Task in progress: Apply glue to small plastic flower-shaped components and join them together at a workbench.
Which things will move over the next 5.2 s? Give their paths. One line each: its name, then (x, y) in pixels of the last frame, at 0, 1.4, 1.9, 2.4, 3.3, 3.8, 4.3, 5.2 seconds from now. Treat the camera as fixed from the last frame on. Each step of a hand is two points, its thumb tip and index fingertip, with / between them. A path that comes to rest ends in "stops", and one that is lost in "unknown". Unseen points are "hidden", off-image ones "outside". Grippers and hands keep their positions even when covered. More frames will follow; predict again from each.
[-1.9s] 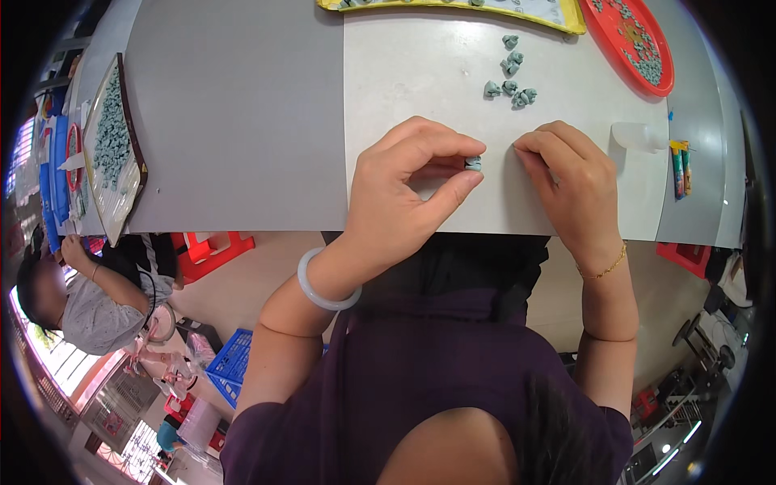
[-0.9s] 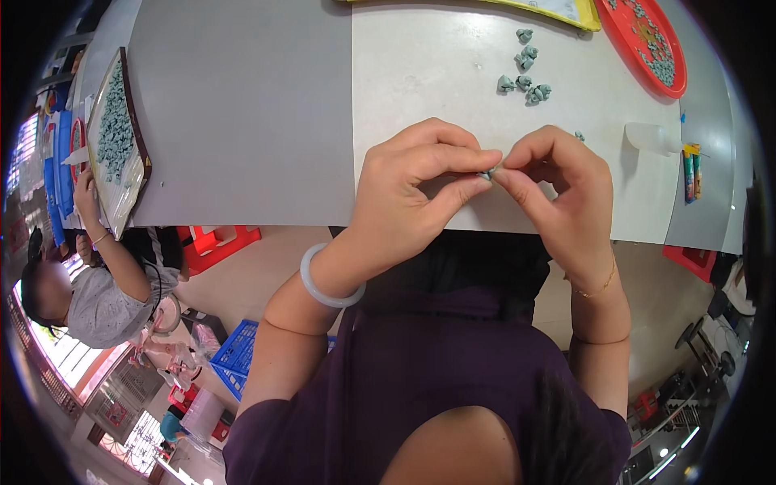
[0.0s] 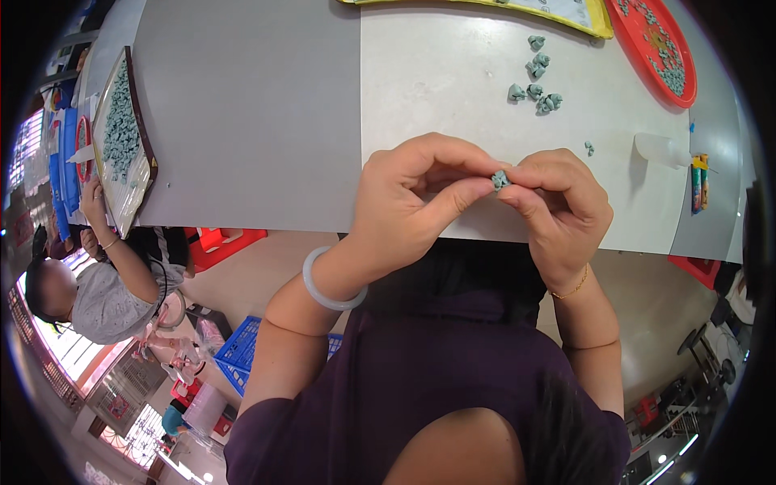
white glue bottle with yellow nozzle: (658, 149) (658, 149) (658, 149) (658, 149) (593, 184) (592, 182) (589, 184) (664, 148)
teal plastic flower piece: (500, 181) (497, 177) outside hidden hidden hidden hidden hidden
teal plastic flower piece: (536, 42) (536, 42) (536, 42) (525, 78) (495, 162) (494, 162) stops
left hand: (484, 184)/(494, 171) (483, 183)/(483, 152) outside (535, 50)/(538, 41) (504, 177)/(498, 147) (503, 179)/(499, 152) (504, 179)/(500, 153) (496, 178)/(494, 150)
right hand: (498, 189)/(513, 172) (503, 181)/(507, 172) (541, 176)/(544, 138) (561, 195)/(570, 167) (596, 180)/(600, 157) (601, 179)/(600, 158) (604, 179)/(597, 160) (647, 143)/(664, 129)

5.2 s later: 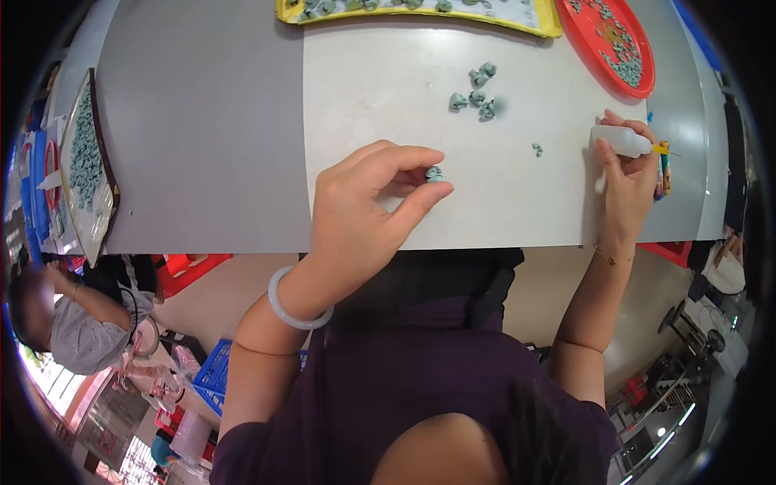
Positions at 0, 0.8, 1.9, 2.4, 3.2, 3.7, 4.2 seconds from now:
tiny teal plastic part: (538, 153) (523, 140) hidden (451, 173) hidden hidden hidden
left hand: (442, 187)/(438, 160) (442, 188)/(441, 160) (447, 187)/(444, 159) (446, 192)/(448, 161) (441, 199)/(444, 172) (438, 195)/(444, 163) (424, 182)/(440, 165)
right hand: (602, 137)/(620, 121) (542, 139)/(537, 132) (531, 151)/(535, 147) (467, 177)/(471, 172) (452, 183)/(460, 180) (452, 183)/(452, 172) (448, 183)/(452, 175)

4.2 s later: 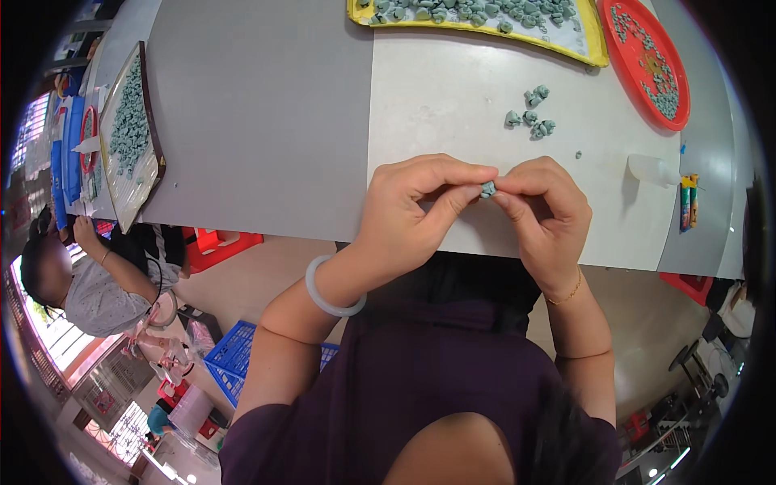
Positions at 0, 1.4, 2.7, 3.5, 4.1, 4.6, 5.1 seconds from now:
white glue bottle with yellow nozzle: (650, 170) (617, 193) (563, 204) (655, 173) (658, 165) stops
teal plastic flower piece: (513, 119) (474, 180) (470, 181) (470, 179) (469, 177) (480, 175) (484, 179)
left hand: (473, 190)/(490, 176) (483, 197)/(483, 175) (483, 194)/(469, 175) (482, 193)/(472, 170) (478, 187)/(466, 165) (496, 190)/(476, 172) (502, 193)/(485, 173)
right hand: (494, 193)/(500, 186) (601, 193)/(611, 166) (572, 202)/(566, 180) (635, 167)/(657, 155) (605, 151)/(605, 143) (592, 156)/(594, 156) (593, 178)/(593, 174)

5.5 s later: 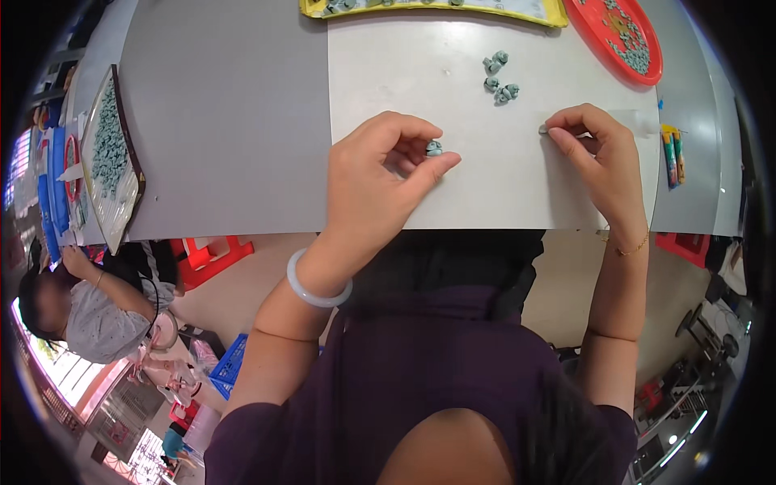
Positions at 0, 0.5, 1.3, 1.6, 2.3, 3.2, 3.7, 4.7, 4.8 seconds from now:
teal plastic flower piece: (434, 148) (434, 149) (434, 148) (437, 154) (440, 160) (450, 155) (460, 158) hidden hidden
left hand: (450, 158)/(437, 138) (446, 159)/(435, 138) (446, 160)/(434, 139) (441, 164)/(434, 144) (436, 165)/(435, 150) (427, 153)/(447, 140) (451, 171)/(459, 154) outside outside
right hand: (556, 138)/(556, 130) (555, 137)/(553, 129) (546, 129)/(548, 120) (468, 153)/(470, 147) (442, 161)/(451, 150) (457, 155)/(458, 151) (476, 159)/(474, 160) (700, 188)/(702, 176) (708, 182)/(712, 168)

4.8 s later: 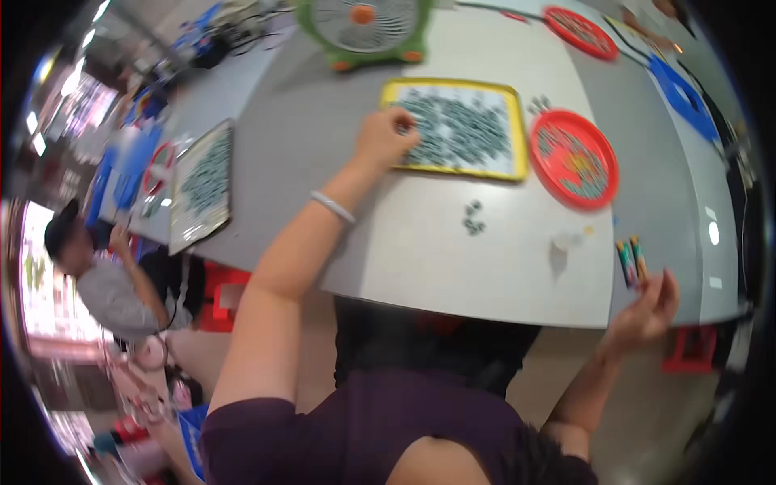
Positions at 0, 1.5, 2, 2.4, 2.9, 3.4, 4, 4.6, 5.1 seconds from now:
white glue bottle with yellow nozzle: (566, 240) (566, 240) (546, 251) (511, 273) (408, 225) (356, 176) (368, 180) stops
round red plastic plate: (574, 159) (593, 198) (590, 206) (578, 205) (579, 211) (580, 199) stops
heap of tiny teal plastic parts: (580, 172) (599, 213) (595, 226) (578, 228) (574, 239) (566, 236) stops
left hand: (413, 135)/(407, 129) (550, 257)/(567, 221) (534, 261)/(533, 245) (510, 287)/(520, 249) (432, 246)/(423, 200) (375, 196)/(350, 155) (530, 162)/(523, 149) (535, 161)/(543, 157) (531, 172)/(547, 176)
right hand: (656, 276)/(662, 263) (636, 205)/(641, 198) (633, 215)/(635, 206) (622, 216)/(626, 207) (626, 224)/(630, 212) (629, 216)/(634, 205) (631, 216)/(637, 202) (633, 219)/(627, 205) (633, 224)/(623, 205)

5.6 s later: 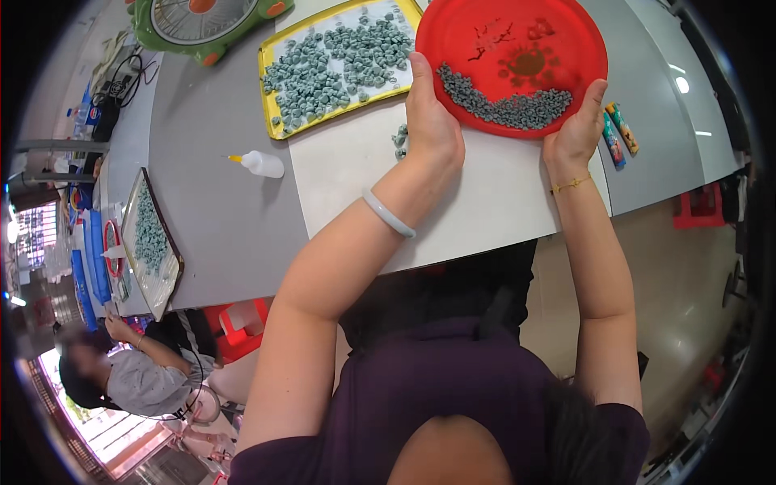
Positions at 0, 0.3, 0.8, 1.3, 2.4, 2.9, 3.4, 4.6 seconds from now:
white glue bottle with yellow nozzle: (262, 164) (262, 164) (262, 164) (262, 164) (262, 164) (262, 164) (262, 164) (294, 122)
round red plastic plate: (510, 58) (505, 61) (506, 78) (538, 78) (555, 66) (559, 43) (531, 11) (531, 11)
heap of tiny teal plastic parts: (506, 108) (497, 114) (505, 139) (505, 139) (505, 139) (505, 139) (523, 133) (513, 115)
left hand: (412, 54)/(446, 42) (402, 52)/(434, 38) (370, 70)/(428, 43) (436, 73)/(458, 58) (494, 91)/(488, 70) (471, 96)/(474, 91) (523, 117)/(500, 85) (310, 132)/(279, 116)
right hand: (604, 84)/(577, 64) (601, 84)/(569, 65) (600, 110)/(577, 84) (593, 97)/(588, 89) (629, 87)/(625, 82) (584, 25)/(585, 21) (552, 87)/(546, 63) (607, 138)/(624, 124)

